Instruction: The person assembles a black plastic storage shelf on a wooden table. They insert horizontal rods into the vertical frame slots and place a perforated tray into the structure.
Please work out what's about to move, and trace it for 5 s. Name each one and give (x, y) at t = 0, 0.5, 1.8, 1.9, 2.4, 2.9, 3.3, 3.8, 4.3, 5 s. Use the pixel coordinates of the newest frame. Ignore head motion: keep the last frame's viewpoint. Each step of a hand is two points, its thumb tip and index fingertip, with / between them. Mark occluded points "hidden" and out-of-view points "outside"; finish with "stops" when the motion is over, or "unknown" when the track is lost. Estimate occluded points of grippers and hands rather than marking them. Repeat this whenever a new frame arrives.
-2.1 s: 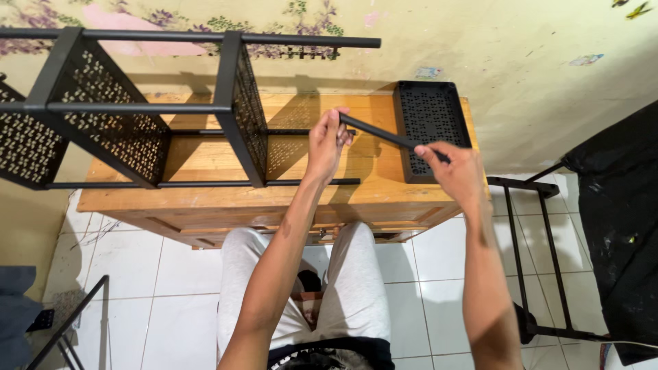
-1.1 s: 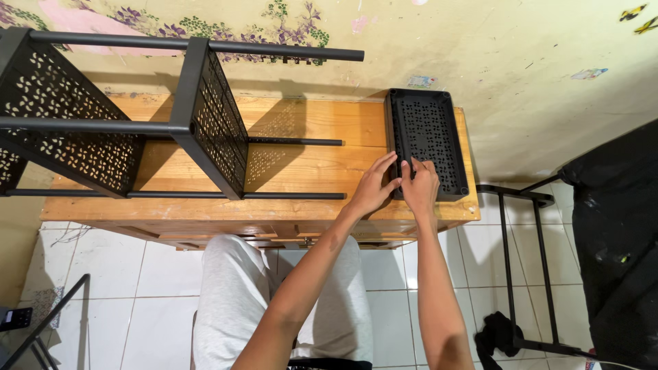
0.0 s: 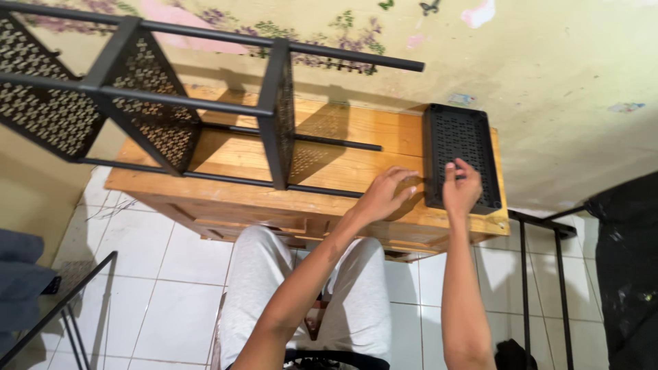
left hand: (413, 190)/(415, 172) (301, 118)/(296, 102) (220, 84)/(222, 89) (218, 82)/(221, 89) (216, 84)/(220, 89) (221, 81)/(224, 97) (219, 81)/(222, 96) (218, 79)/(222, 93) (217, 82)/(220, 91) (218, 99)/(211, 79)
right hand: (450, 165)/(458, 160) (374, 120)/(376, 105) (224, 89)/(222, 92) (224, 90)/(222, 94) (225, 89)/(223, 94) (231, 86)/(245, 98) (232, 83)/(246, 94) (228, 82)/(246, 96) (224, 96)/(228, 92) (245, 127)/(245, 95)

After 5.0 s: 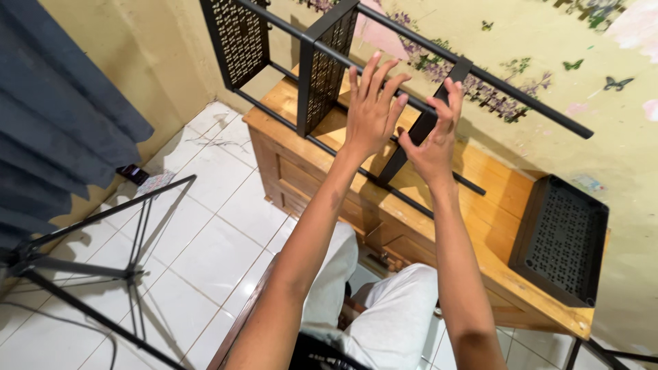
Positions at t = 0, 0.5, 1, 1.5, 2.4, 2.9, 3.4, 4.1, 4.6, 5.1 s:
black tiered shelf frame: (325, 70) (325, 70) (328, 71) (323, 75) (349, 67) (342, 71) (334, 88) stops
black rod: (418, 207) (418, 207) (436, 213) (428, 220) (459, 219) (463, 204) (468, 197) (471, 208) (470, 208) (473, 204)
left hand: (405, 95)/(406, 77) (412, 131)/(401, 99) (398, 177)/(397, 173) (383, 192)/(380, 181) (400, 186)/(397, 181) (406, 169)/(398, 167) (409, 157)/(397, 163) (416, 152)/(407, 163) stops
right hand: (403, 128)/(430, 101) (408, 132)/(455, 114) (390, 184)/(392, 174) (394, 202)/(398, 195) (419, 200)/(419, 192) (421, 185)/(422, 177) (417, 187)/(427, 171) (429, 191)/(434, 191) (425, 193)/(434, 189) (439, 185)/(443, 189)

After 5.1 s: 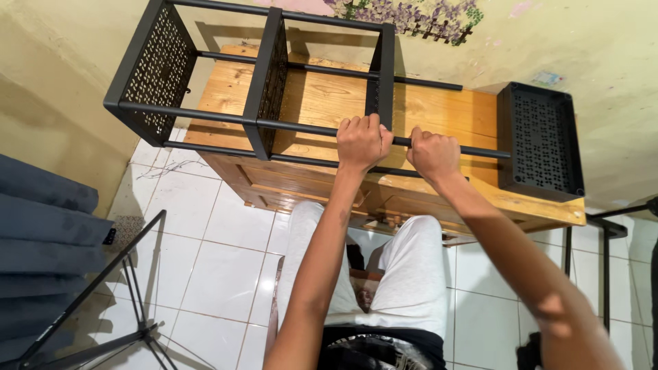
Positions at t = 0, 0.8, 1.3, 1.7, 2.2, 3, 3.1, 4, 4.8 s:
left hand: (381, 126)/(374, 130) (380, 129)/(374, 136) (377, 132)/(374, 131) (379, 130)/(374, 130) (380, 130)/(376, 128) (384, 129)/(378, 130) (384, 129)/(378, 131) (385, 139)/(382, 125) (389, 146)/(367, 140)
right hand: (413, 140)/(419, 143) (413, 153)/(414, 135) (418, 136)/(421, 144) (412, 153)/(420, 148) (410, 141)/(414, 131) (411, 144)/(414, 136) (406, 145)/(411, 129) (398, 149)/(414, 139) (418, 136)/(419, 127)

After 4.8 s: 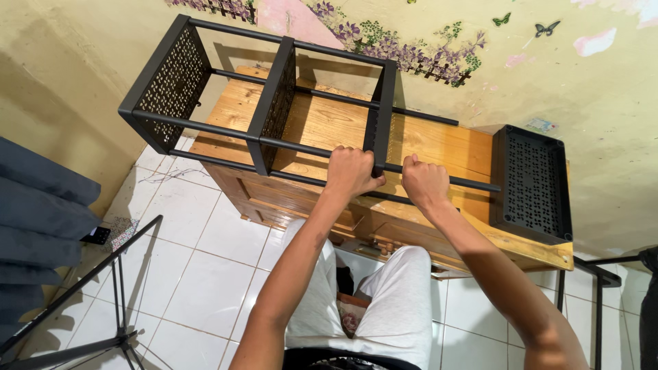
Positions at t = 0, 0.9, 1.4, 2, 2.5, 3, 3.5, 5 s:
right hand: (412, 170)/(413, 161) (395, 172)/(400, 166) (400, 179)/(400, 178) (388, 176)/(392, 168) (394, 176)/(396, 177) (399, 176)/(401, 168) (395, 179)/(400, 176) (401, 177)/(402, 174)

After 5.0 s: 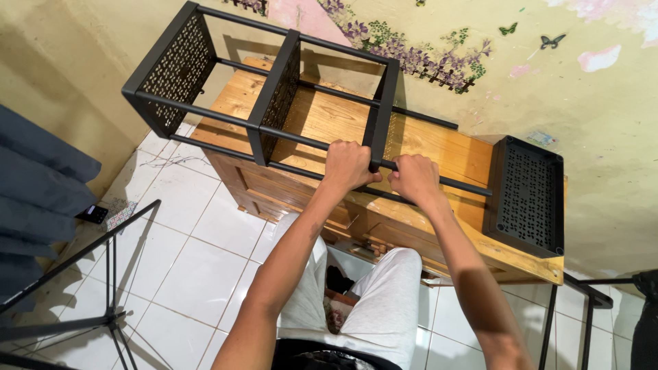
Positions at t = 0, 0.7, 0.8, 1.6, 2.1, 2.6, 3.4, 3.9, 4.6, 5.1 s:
right hand: (397, 174)/(398, 171) (406, 166)/(408, 167) (404, 173)/(407, 170) (384, 173)/(395, 158) (386, 166)/(393, 173) (393, 180)/(401, 168) (397, 184)/(407, 180) (387, 173)/(390, 166) (389, 178)/(389, 176) (391, 172)/(391, 169)

